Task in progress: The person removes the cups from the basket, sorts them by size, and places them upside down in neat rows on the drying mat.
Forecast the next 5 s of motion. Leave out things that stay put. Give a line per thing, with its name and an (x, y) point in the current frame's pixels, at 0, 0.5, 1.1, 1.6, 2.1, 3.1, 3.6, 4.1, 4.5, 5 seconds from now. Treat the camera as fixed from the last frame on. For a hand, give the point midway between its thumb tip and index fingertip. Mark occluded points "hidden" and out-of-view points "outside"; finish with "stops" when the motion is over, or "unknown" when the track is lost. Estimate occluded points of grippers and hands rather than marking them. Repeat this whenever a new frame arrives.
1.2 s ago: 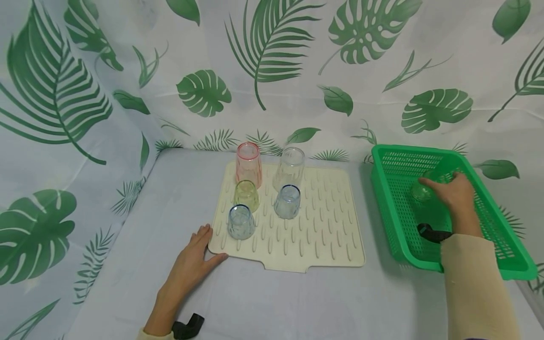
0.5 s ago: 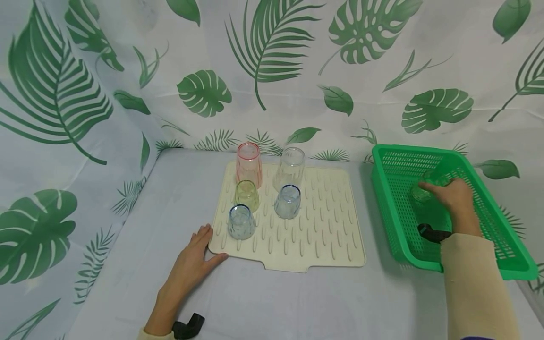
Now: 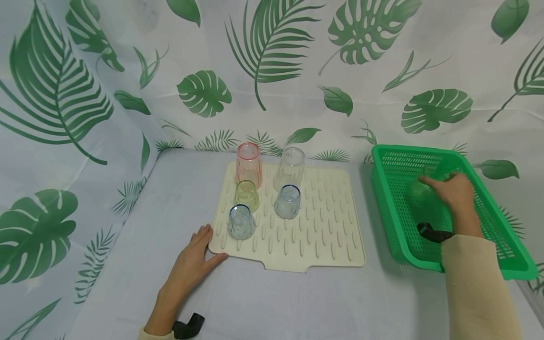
translucent yellow-green cup: (426, 185) (431, 173) (435, 158) (419, 161) (394, 174) (347, 201) (312, 221) (295, 235) (291, 242) (290, 243)
right hand: (447, 175) (452, 164) (454, 152) (437, 156) (407, 172) (359, 202) (323, 223) (306, 234) (302, 241) (303, 243)

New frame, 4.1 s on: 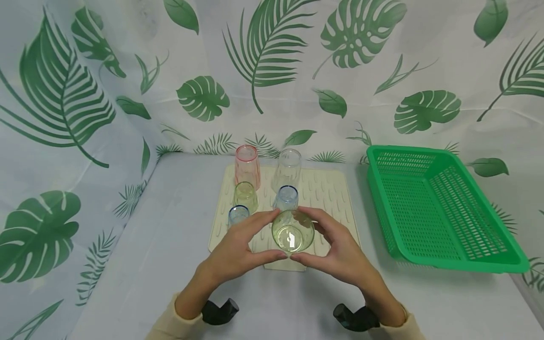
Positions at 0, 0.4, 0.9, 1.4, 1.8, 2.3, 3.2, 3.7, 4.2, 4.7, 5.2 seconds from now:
left hand: (292, 233) (296, 237) (298, 239) (297, 238) (289, 238) (287, 247) (254, 227) (236, 231) (232, 238) stops
right hand: (303, 231) (300, 237) (300, 239) (288, 247) (299, 245) (311, 237) (315, 217) (306, 216) (297, 219) stops

